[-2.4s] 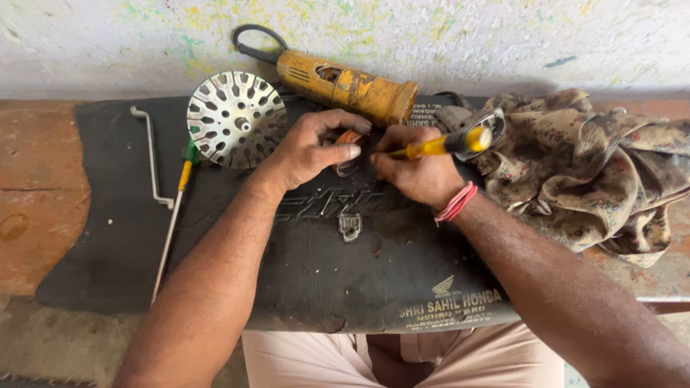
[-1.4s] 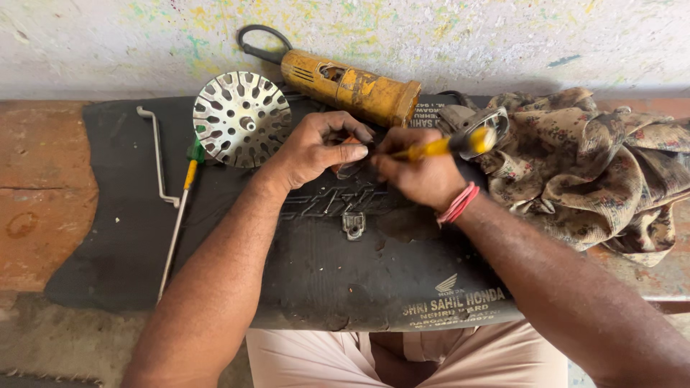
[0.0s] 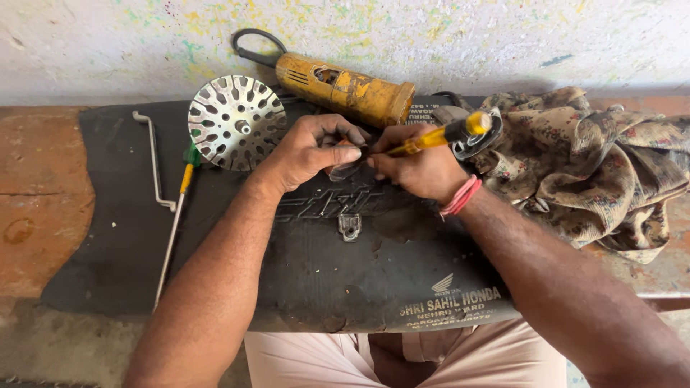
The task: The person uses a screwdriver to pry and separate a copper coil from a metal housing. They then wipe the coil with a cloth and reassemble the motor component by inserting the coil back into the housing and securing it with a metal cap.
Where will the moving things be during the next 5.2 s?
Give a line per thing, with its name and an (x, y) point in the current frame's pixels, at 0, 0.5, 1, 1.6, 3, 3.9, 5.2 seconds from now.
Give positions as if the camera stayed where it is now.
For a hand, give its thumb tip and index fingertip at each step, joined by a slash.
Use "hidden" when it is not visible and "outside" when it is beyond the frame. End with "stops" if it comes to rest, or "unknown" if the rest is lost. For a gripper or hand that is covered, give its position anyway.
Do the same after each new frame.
yellow-handled screwdriver: (431, 140) (411, 167) (424, 144) (410, 172) (425, 153) (425, 150) (450, 148)
small copper coil: (346, 154) (345, 156) (346, 154) (346, 155) (359, 148) (358, 150) (355, 152)
left hand: (357, 153)/(360, 143) (356, 151)/(361, 142) (357, 151)/(360, 143) (358, 152)/(364, 141) (360, 135)/(369, 122) (364, 140)/(370, 121) (364, 150)/(355, 125)
right hand: (366, 164)/(369, 163) (357, 173)/(358, 168) (364, 170)/(367, 168) (361, 172)/(364, 166) (373, 156)/(378, 150) (371, 158)/(376, 152) (386, 155)/(391, 156)

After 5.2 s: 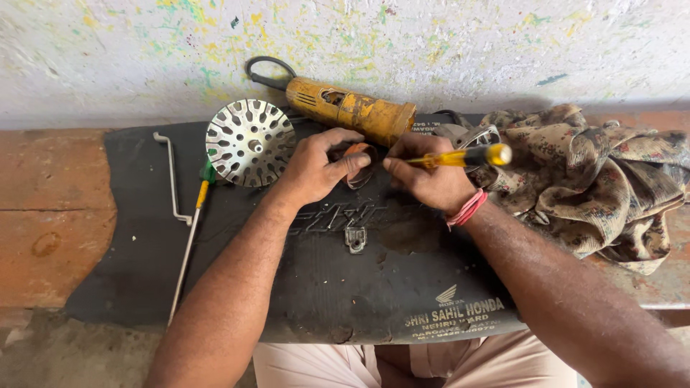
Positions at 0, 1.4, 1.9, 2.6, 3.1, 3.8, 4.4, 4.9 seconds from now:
yellow-handled screwdriver: (451, 158) (434, 151) (426, 158) (433, 149) (435, 151) (428, 153) (432, 157) (428, 163)
right hand: (390, 165)/(395, 166) (376, 169)/(378, 168) stops

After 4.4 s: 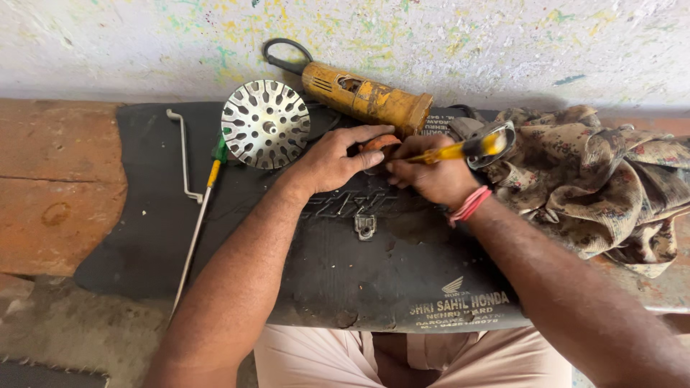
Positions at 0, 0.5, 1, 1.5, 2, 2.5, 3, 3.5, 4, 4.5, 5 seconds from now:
yellow-handled screwdriver: (450, 153) (445, 159) (462, 138) (481, 159) (460, 167) (443, 165) (453, 160) (450, 151) (456, 145) (453, 161) (437, 182)
left hand: (384, 158)/(391, 128) (380, 157)/(389, 128) (380, 157)/(388, 126) (379, 158)/(378, 133) (385, 160)/(382, 133) (384, 157)/(382, 133) (383, 156)/(384, 136) stops
right hand: (397, 166)/(395, 164) (392, 165)/(394, 163) (396, 160)/(398, 162) (421, 172)/(414, 162) (405, 166)/(415, 164) (394, 172)/(398, 171) (405, 159)/(410, 159) (398, 164)/(405, 166) (399, 162)/(405, 164) (403, 179)/(404, 171) (402, 181)/(400, 172)

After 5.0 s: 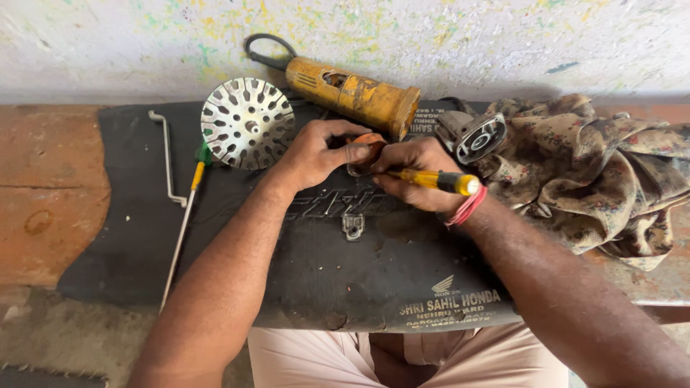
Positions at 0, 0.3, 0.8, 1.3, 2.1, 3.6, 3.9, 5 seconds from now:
yellow-handled screwdriver: (425, 179) (429, 180) (452, 153) (431, 161) (518, 133) (447, 144) (445, 144) (438, 141)
right hand: (389, 179)/(387, 169) (390, 180)/(389, 171) (393, 175)/(389, 169) (384, 166)/(388, 165) (434, 139)/(438, 140) (395, 157)/(399, 158) (390, 159)/(395, 161) (388, 157)/(391, 159)

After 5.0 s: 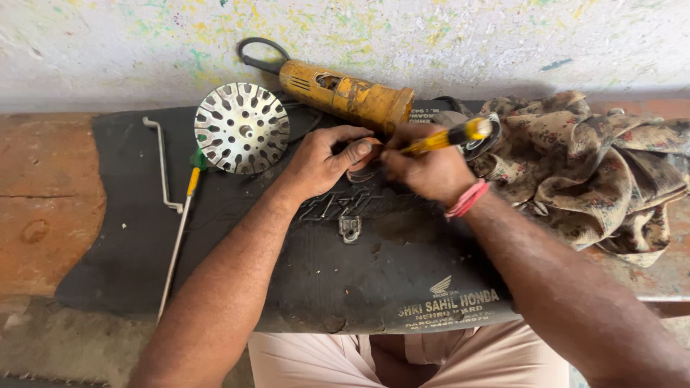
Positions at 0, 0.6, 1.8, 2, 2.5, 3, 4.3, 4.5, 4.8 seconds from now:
yellow-handled screwdriver: (433, 141) (456, 142) (443, 136) (422, 158) (438, 145) (432, 142) (429, 150) (441, 142) (434, 143)
right hand: (384, 158)/(387, 160) (396, 158)/(402, 160) (381, 155)/(384, 158) (374, 164)/(378, 164) (377, 161)/(380, 165) (379, 162)/(386, 165) stops

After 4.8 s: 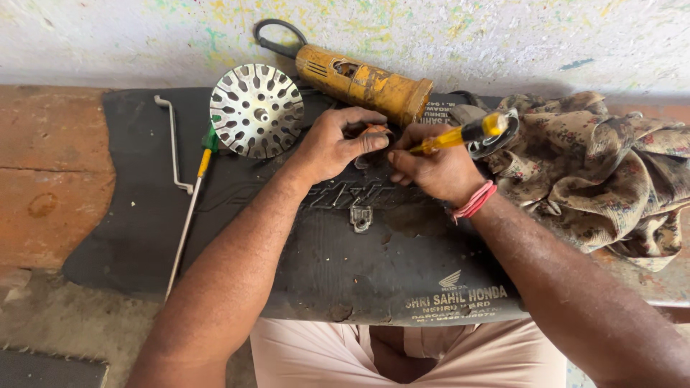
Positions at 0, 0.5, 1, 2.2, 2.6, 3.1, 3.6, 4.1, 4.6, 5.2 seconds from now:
yellow-handled screwdriver: (447, 139) (465, 134) (456, 133) (445, 146) (442, 154) (445, 152) (445, 152) (447, 144) stops
right hand: (394, 156)/(399, 159) (397, 147)/(401, 151) (392, 152)/(397, 158) (395, 151)/(401, 150) (391, 161)/(396, 161) (395, 155)/(401, 155) (397, 152)/(404, 148) (397, 149)/(404, 149) (397, 154)/(403, 154) (397, 149)/(405, 146)

